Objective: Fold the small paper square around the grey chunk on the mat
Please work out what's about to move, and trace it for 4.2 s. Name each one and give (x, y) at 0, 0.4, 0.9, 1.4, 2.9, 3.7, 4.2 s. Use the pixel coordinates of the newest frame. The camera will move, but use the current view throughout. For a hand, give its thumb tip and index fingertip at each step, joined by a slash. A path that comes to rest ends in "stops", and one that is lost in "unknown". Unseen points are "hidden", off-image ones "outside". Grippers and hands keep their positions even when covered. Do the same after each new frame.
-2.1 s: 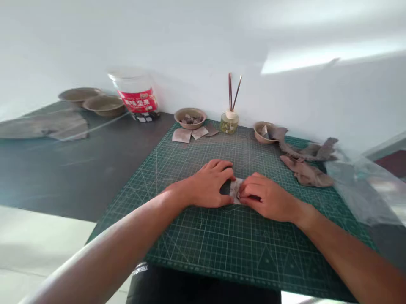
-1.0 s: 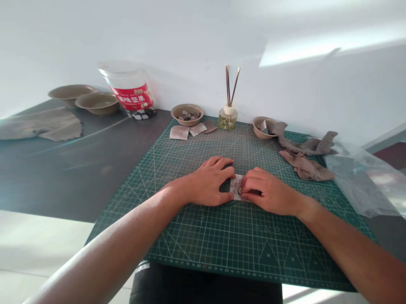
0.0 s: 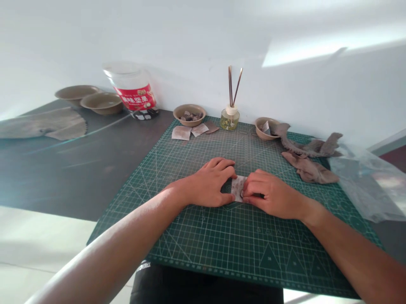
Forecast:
small grey stone chunk: (243, 193) (240, 190) (245, 178) (241, 189) (243, 179) (245, 192) (241, 179)
right hand: (244, 196)/(249, 198) (243, 192)/(248, 195) (246, 186)/(248, 190) (243, 190)/(248, 194) (246, 185)/(251, 190) (244, 193)/(250, 198) (245, 185)/(248, 189)

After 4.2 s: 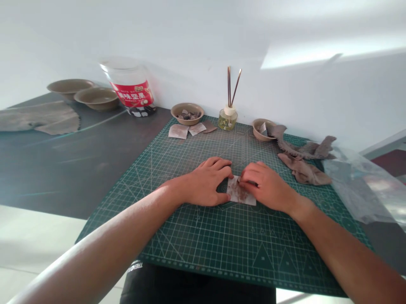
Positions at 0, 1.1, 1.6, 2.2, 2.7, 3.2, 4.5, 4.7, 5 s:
small grey stone chunk: (239, 180) (243, 182) (244, 183) (240, 180) (237, 192) (238, 181) (234, 189) (240, 190) (240, 187)
right hand: (243, 185)/(246, 190) (244, 189)/(247, 195) (247, 186)/(249, 192) (243, 186)/(244, 190) (241, 194)/(242, 197) (243, 188)/(244, 193) (240, 192)/(241, 195) stops

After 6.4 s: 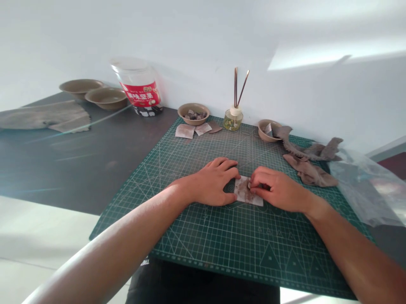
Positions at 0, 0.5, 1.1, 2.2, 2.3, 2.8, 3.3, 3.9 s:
small grey stone chunk: (250, 186) (240, 193) (248, 185) (247, 194) (242, 192) (251, 180) (243, 195) (249, 188)

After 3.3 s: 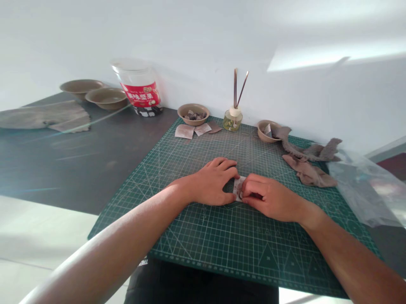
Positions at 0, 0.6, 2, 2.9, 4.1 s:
small grey stone chunk: (241, 194) (248, 187) (243, 190) (245, 178) (255, 184)
right hand: (246, 194)/(250, 197) (247, 193)/(250, 194) (245, 191)/(248, 194) (250, 185)/(251, 186) (254, 191)/(259, 194)

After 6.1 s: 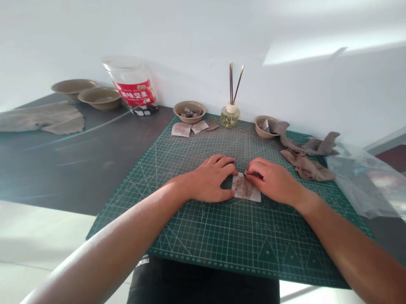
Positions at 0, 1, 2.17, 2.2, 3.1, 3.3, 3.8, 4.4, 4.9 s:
small grey stone chunk: (246, 174) (248, 173) (243, 192) (241, 192) (250, 176) (244, 188) (247, 176) (244, 196) (245, 177)
right hand: (251, 180)/(251, 183) (251, 181)/(253, 184) (248, 192)/(247, 194) (248, 193)/(247, 195) (252, 183)/(255, 185) (249, 190)/(252, 192) (252, 183)/(255, 185) (248, 197)/(252, 198) (249, 185)/(252, 187)

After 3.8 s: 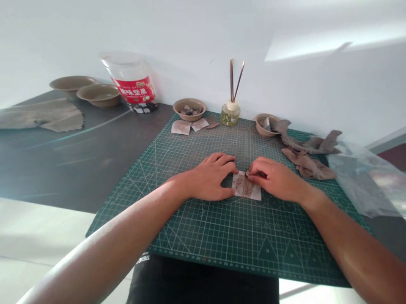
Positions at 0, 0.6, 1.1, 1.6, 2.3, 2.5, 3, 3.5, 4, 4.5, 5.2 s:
small grey stone chunk: (247, 174) (244, 194) (245, 175) (252, 184) (251, 175) (243, 184) (250, 178) (242, 189) (245, 189) (244, 185) (244, 190)
right hand: (252, 181)/(255, 183) (248, 195)/(252, 196) (249, 183)/(252, 185) (251, 188)/(256, 190) (251, 182)/(255, 184) (250, 187)/(253, 189) (251, 184)/(255, 186) (247, 190)/(251, 191) (248, 195)/(251, 197) stops

